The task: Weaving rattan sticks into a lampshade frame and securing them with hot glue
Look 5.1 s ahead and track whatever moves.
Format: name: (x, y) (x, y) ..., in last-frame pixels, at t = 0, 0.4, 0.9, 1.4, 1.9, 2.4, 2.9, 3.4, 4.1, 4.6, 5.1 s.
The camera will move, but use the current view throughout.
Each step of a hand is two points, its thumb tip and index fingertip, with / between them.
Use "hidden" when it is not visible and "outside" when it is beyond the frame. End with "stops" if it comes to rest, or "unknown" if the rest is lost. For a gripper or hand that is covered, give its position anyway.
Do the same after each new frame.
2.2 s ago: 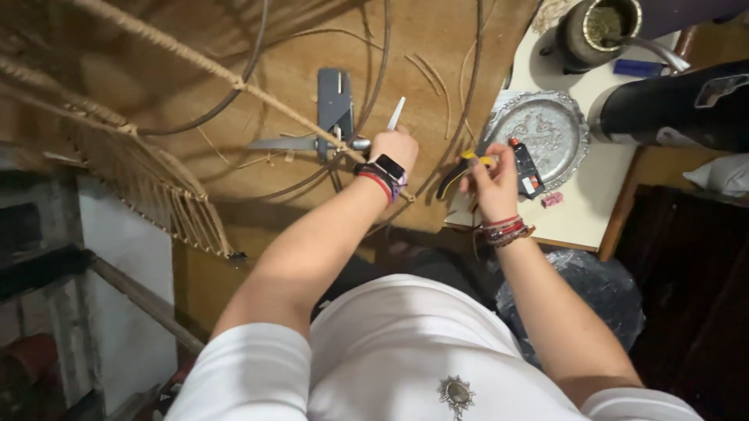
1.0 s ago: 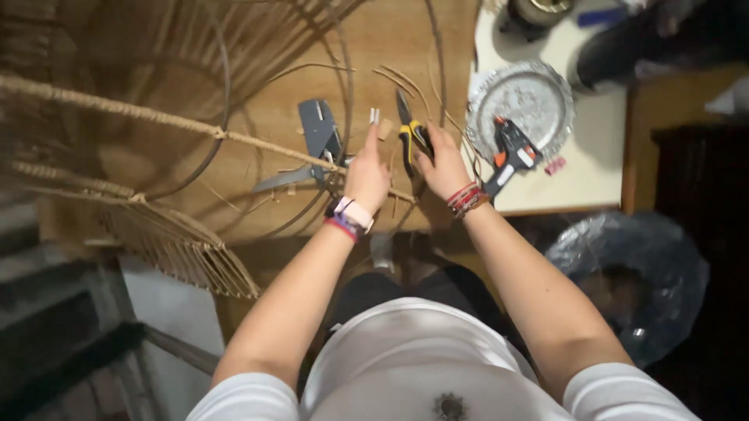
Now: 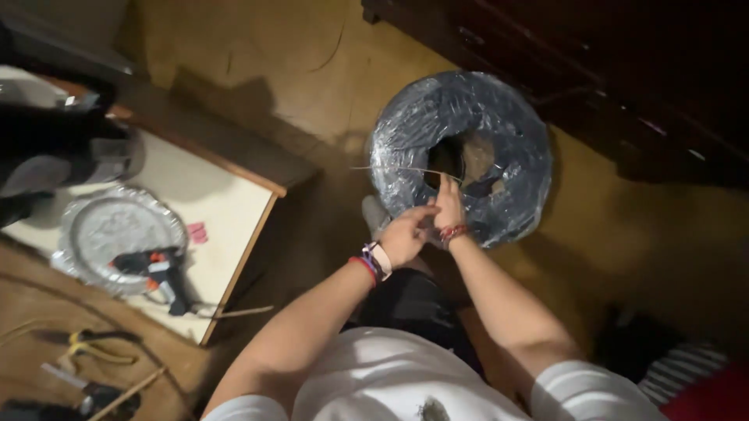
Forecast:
long rattan strand: (419, 171) (423, 177) (347, 262) outside outside outside outside outside outside outside outside
left hand: (432, 234)/(437, 215) (412, 213)/(416, 206) (380, 280)/(371, 253) outside outside outside outside outside outside outside outside
right hand: (434, 205)/(443, 178) (449, 188)/(447, 182) (383, 253)/(389, 254) outside outside outside outside outside outside outside outside

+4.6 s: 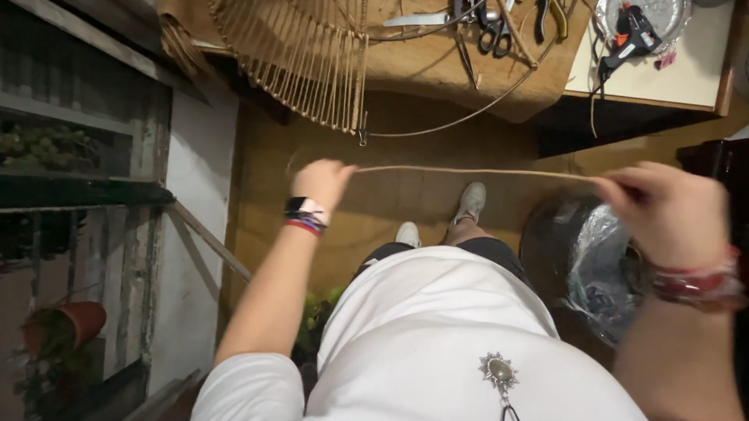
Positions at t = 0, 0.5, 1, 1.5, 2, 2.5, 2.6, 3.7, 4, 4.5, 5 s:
long rattan strand: (468, 171) (461, 176) (456, 179) (458, 179) (474, 175) (488, 165) (473, 149) (436, 145) (473, 171) (526, 120) (572, 63)
left hand: (361, 167)/(350, 181) (370, 179)/(356, 192) (384, 183)/(383, 185) (389, 181)/(384, 187) (410, 181)/(405, 181) (391, 164)/(398, 157) (326, 155)/(328, 148) (321, 184)/(317, 184) (419, 171)/(430, 173) (488, 133)/(497, 114) (576, 64)/(574, 45)
right hand: (587, 185)/(597, 181) (558, 190)/(568, 187) (525, 195)/(530, 188) (525, 199)/(532, 192) (536, 197)/(540, 193) (582, 181)/(581, 180) (637, 178)/(640, 170) (557, 169)/(565, 165) (510, 179)/(515, 174) (551, 127)/(554, 130) (573, 58)/(569, 66)

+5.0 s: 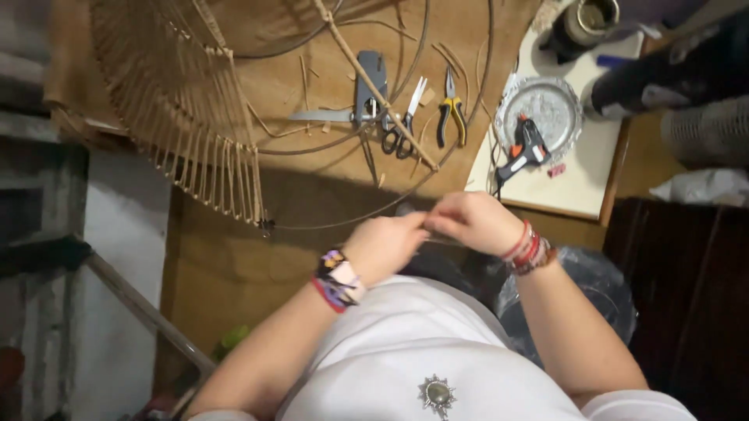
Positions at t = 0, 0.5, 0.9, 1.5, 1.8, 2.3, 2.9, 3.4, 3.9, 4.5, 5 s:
black-handled scissors: (406, 119) (406, 118) (404, 98) (527, 235) (579, 348) (684, 414) outside outside outside outside (583, 200)
long rattan strand: (426, 227) (418, 196) (427, 207) (449, 245) (543, 301) outside outside outside outside outside (567, 223)
left hand: (422, 239)/(427, 213) (389, 202)/(404, 206) (399, 215)/(416, 214) (422, 253)/(428, 261) (509, 304)/(514, 312) (717, 347)/(720, 359) outside outside outside outside (563, 234)/(576, 241)
right hand: (429, 220)/(430, 221) (402, 128)/(420, 120) (395, 102)/(404, 98) (504, 235)/(505, 225) (569, 348)/(551, 335) outside/(647, 390) outside/(729, 405) outside/(743, 406) outside/(725, 406) (710, 383)/(727, 368) (583, 241)/(586, 211)

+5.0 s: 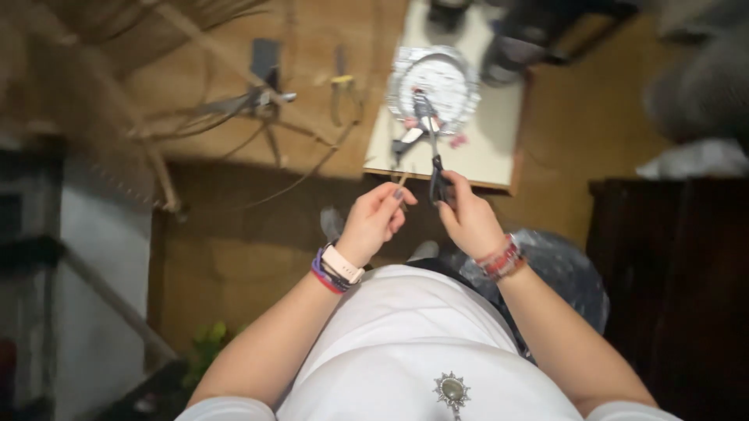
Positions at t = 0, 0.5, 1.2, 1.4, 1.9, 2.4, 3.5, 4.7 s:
yellow and black pliers: (342, 83) (342, 83) (353, 67) (314, 81) (241, 180) (214, 193) (174, 187) (240, 191)
black-handled scissors: (435, 161) (305, 64) (313, 66) stops
long rattan strand: (401, 182) (248, 148) (201, 114) (183, 131) (168, 199) (124, 200) (78, 189) (184, 216)
left hand: (399, 194)/(413, 200) (246, 159)/(262, 158) (197, 125)/(211, 123) (182, 139)/(198, 141) (166, 208)/(181, 202) (121, 213)/(134, 210) (77, 196)/(86, 186) (187, 228)/(197, 222)
right hand: (443, 205)/(445, 174) (308, 101)/(307, 79) (344, 91)/(360, 88) (321, 120)/(316, 108) (271, 193)/(245, 172) (239, 201)/(220, 182) (194, 197)/(189, 184) (256, 201)/(245, 183)

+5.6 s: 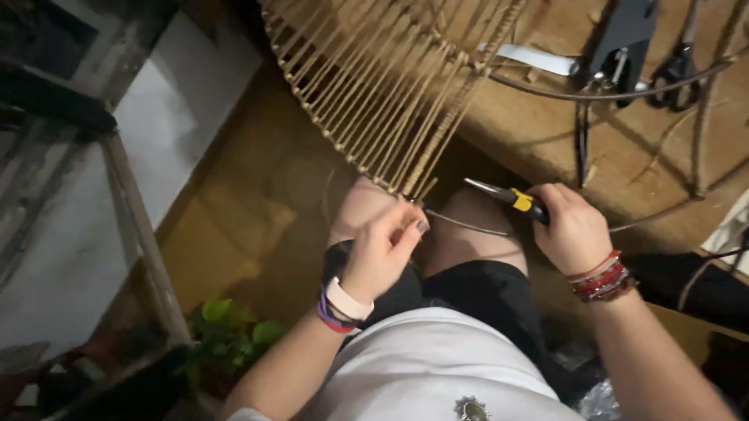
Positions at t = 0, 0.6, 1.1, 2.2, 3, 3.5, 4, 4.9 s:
yellow and black pliers: (520, 200) (482, 206) (471, 203) (479, 205) (658, 147) (646, 122) stops
black hot glue gun: outside outside outside outside outside outside outside (573, 219)
long rattan strand: (421, 196) (433, 166) (412, 183) (418, 180) (606, 216) (723, 234) (722, 241) (582, 282)
left hand: (422, 219)/(431, 221) (428, 174)/(426, 175) (411, 189)/(417, 181) (422, 185)/(420, 182) (580, 229)/(612, 223) (705, 239)/(728, 242) (709, 247)/(729, 250) (595, 313)/(619, 240)
right hand: (535, 218)/(528, 193) (501, 225)/(493, 188) (487, 214)/(487, 190) (495, 223)/(499, 196) (646, 163)/(673, 151) outside outside (570, 261)/(560, 262)

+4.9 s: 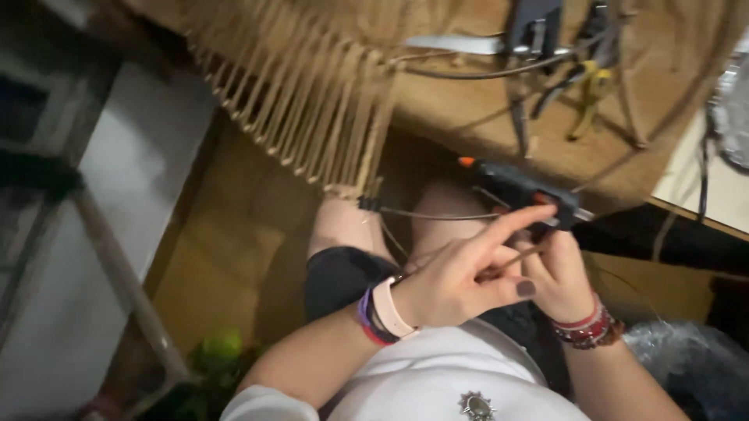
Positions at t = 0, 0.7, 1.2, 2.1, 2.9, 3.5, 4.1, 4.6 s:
black hot glue gun: (532, 195) (464, 205) (445, 199) (441, 198) (497, 182) outside outside hidden
long rattan strand: (518, 258) (371, 193) (366, 188) (368, 188) (376, 184) (590, 202) (566, 176) (410, 205)
left hand: (532, 287)/(548, 211) (369, 199)/(368, 187) (368, 191)/(365, 196) (369, 190)/(367, 192) (375, 195)/(371, 187) (574, 225)/(596, 227) (575, 190)/(596, 191) (431, 204)/(454, 205)
right hand: (529, 238)/(521, 240) (457, 231)/(455, 223) (442, 217)/(451, 241) (439, 216)/(451, 242) (491, 203)/(487, 202) outside (730, 200)/(732, 216) (450, 264)/(439, 245)

